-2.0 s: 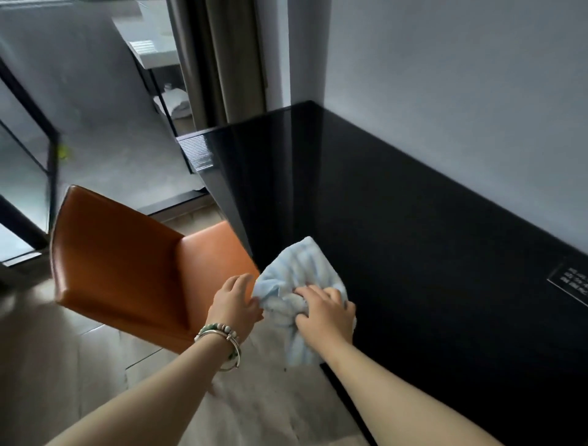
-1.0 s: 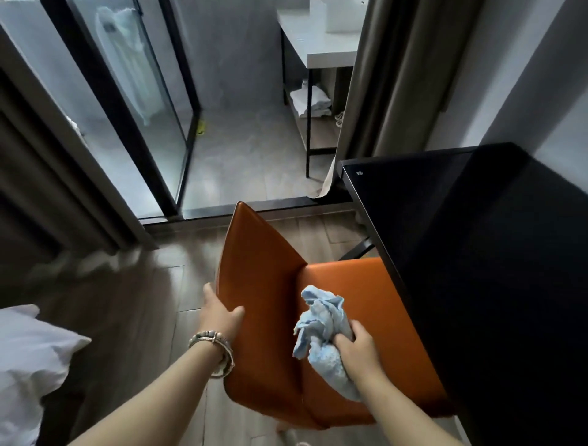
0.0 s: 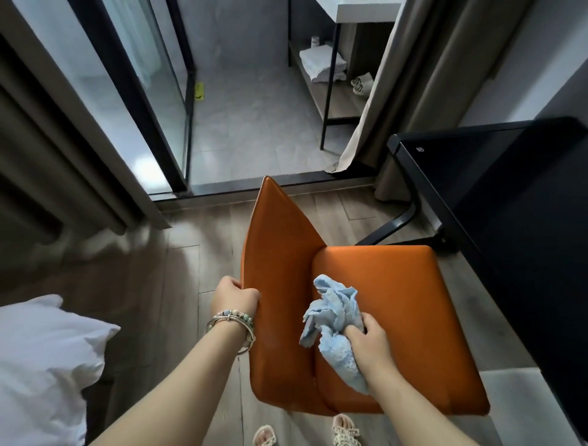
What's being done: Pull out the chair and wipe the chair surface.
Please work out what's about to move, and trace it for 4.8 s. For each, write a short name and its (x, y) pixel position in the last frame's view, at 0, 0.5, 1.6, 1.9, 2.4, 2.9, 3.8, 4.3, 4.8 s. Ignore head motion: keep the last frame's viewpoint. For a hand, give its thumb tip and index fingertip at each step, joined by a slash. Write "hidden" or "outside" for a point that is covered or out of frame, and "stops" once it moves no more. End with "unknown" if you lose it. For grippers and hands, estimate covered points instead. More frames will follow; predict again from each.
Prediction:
light blue cloth: (334, 329) (260, 337) (321, 282) (304, 257) (295, 297) (289, 331) (266, 271) (255, 339) (267, 284)
orange leather chair: (322, 322) (259, 336) (244, 330) stops
left hand: (253, 292)/(245, 290) (162, 310)/(146, 309) (195, 251)/(176, 215) (188, 247)/(170, 219) (184, 252)/(169, 226) (185, 254)/(170, 227) (180, 248)/(174, 223) (178, 246)/(175, 223) (180, 249)/(177, 227)
right hand: (344, 331)/(338, 318) (269, 338)/(263, 326) (326, 288)/(329, 262) (307, 262)/(303, 243) (302, 297)/(290, 287) (296, 340)/(287, 333) (268, 277)/(257, 262) (248, 337)/(238, 334) (246, 299)/(243, 292)

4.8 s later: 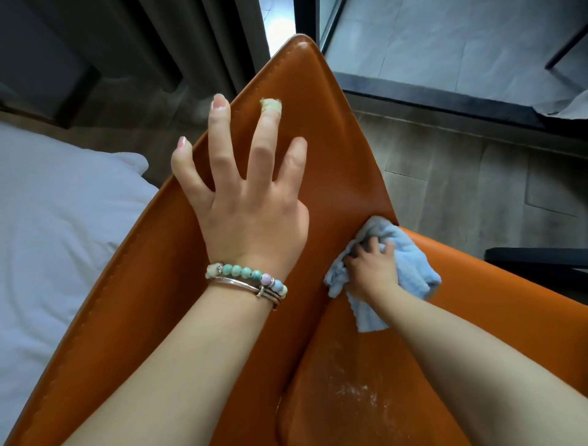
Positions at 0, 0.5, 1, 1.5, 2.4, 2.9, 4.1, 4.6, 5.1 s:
light blue cloth: (384, 269) (367, 290) (383, 272) (348, 352) (363, 337) (339, 386) (342, 392) (402, 303) (396, 342)
left hand: (285, 182)/(295, 135) (286, 185)/(292, 138) (284, 181)/(293, 144) (288, 203)/(291, 157) (200, 242)/(137, 170) (215, 264)/(132, 178) (215, 262)/(136, 182) (289, 386)/(306, 340) (333, 369)/(333, 332)
right hand: (344, 274)/(343, 259) (338, 309)/(340, 285) (334, 286)/(344, 266) (308, 377)/(307, 362) (332, 340)/(329, 322) (287, 422)/(278, 390) (297, 418)/(283, 382) (371, 309)/(385, 263) (398, 391)/(381, 351)

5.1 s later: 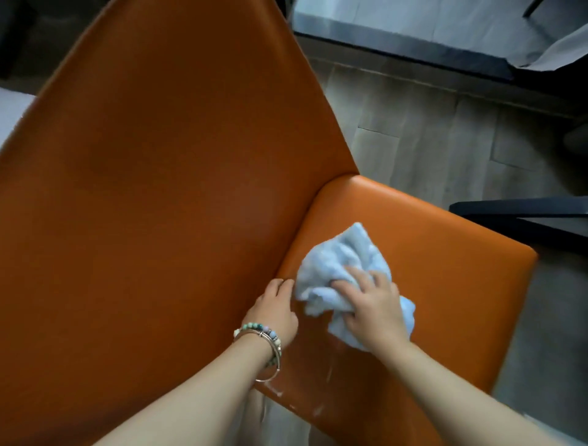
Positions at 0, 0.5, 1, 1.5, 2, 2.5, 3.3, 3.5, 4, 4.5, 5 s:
light blue cloth: (349, 281) (417, 257) (460, 274) (490, 260) (484, 282) (491, 292) (481, 367) (471, 417) outside (455, 426) (376, 395)
left hand: (290, 307)/(292, 276) (324, 298)/(320, 268) (342, 306)/(334, 270) (345, 287)/(336, 257) (344, 298)/(338, 265) (344, 304)/(338, 272) (335, 334)/(331, 298) (314, 347)/(311, 311) (273, 390)/(272, 345) (267, 390)/(262, 348) (276, 403)/(267, 361)
right hand: (349, 323)/(335, 290) (396, 279)/(392, 246) (431, 297)/(433, 260) (472, 276)/(471, 242) (456, 307)/(451, 271) (472, 319)/(465, 284) (468, 396)/(471, 359) (459, 438)/(466, 394) outside/(461, 437) (448, 445)/(447, 427) (370, 428)/(359, 391)

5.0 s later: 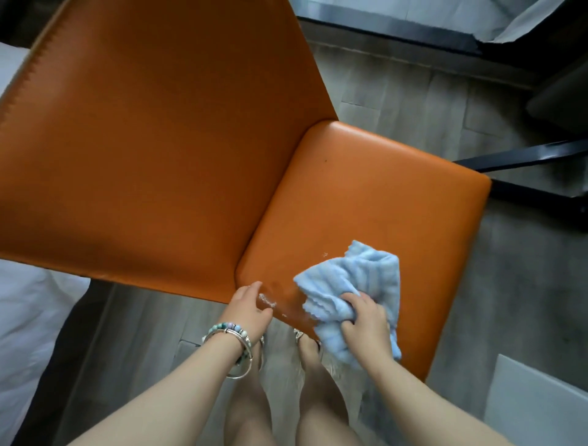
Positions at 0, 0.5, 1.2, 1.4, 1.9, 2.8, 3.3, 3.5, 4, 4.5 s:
light blue cloth: (355, 294) (370, 207) (300, 354) (312, 325) (299, 291) (414, 371) (407, 335) (376, 314) (462, 296) (483, 212)
left hand: (269, 302)/(260, 274) (262, 282)/(253, 256) (235, 311)/(244, 278) (232, 310)/(240, 278) (249, 320)/(252, 291) (332, 367)/(334, 332) (312, 331)/(317, 299) (292, 314)/(298, 284) (318, 280)/(321, 253) (340, 228)/(337, 209)
right hand: (350, 319)/(341, 294) (350, 237)/(354, 207) (306, 373)/(290, 356) (310, 339)/(304, 314) (288, 335)/(273, 309) (403, 403)/(405, 363) (386, 369)/(402, 334) (357, 346)/(363, 309) (447, 322)/(467, 297) (478, 235)/(479, 207)

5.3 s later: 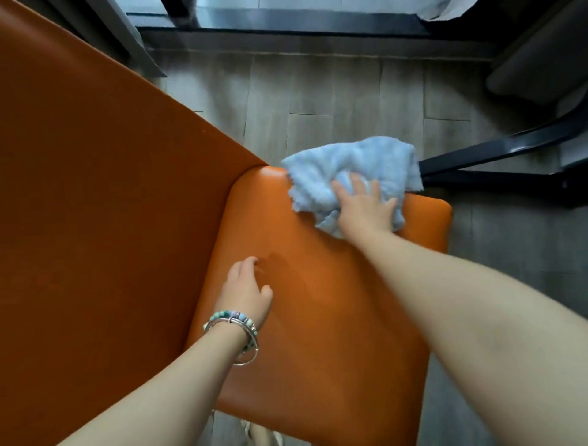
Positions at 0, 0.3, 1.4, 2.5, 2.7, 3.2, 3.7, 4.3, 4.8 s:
light blue cloth: (353, 180) (365, 171) (424, 367) (370, 393) (436, 424) (331, 260) (280, 193) (235, 316) (292, 405)
left hand: (263, 280)/(255, 253) (292, 264)/(283, 234) (318, 339)/(319, 307) (224, 414)/(228, 368) (231, 413)/(234, 366) (209, 358)/(204, 322) (194, 319)/(184, 291) (155, 394)/(149, 352) (188, 440)/(194, 400)
right hand: (343, 205)/(334, 179) (351, 197)/(346, 163) (427, 383)/(430, 358) (347, 418)/(344, 378) outside/(453, 416) (312, 276)/(310, 241) (226, 225)/(226, 190) (202, 373)/(181, 341) outside

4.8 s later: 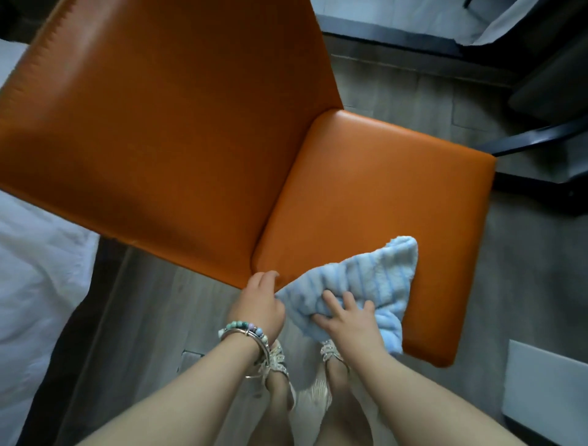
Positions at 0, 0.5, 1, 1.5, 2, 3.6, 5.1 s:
light blue cloth: (356, 292) (459, 369) (459, 398) (448, 344) (105, 191) (255, 44) hidden
orange leather chair: (283, 189) (283, 189) (283, 189) (283, 189) (283, 189) (295, 171) (288, 179)
left hand: (273, 296)/(276, 271) (336, 320)/(337, 301) (366, 339)/(363, 317) (359, 338)/(357, 296) outside outside outside
right hand: (334, 363)/(319, 333) (433, 389)/(418, 357) (463, 397)/(455, 373) (449, 343)/(461, 313) (102, 190)/(116, 106) outside unknown

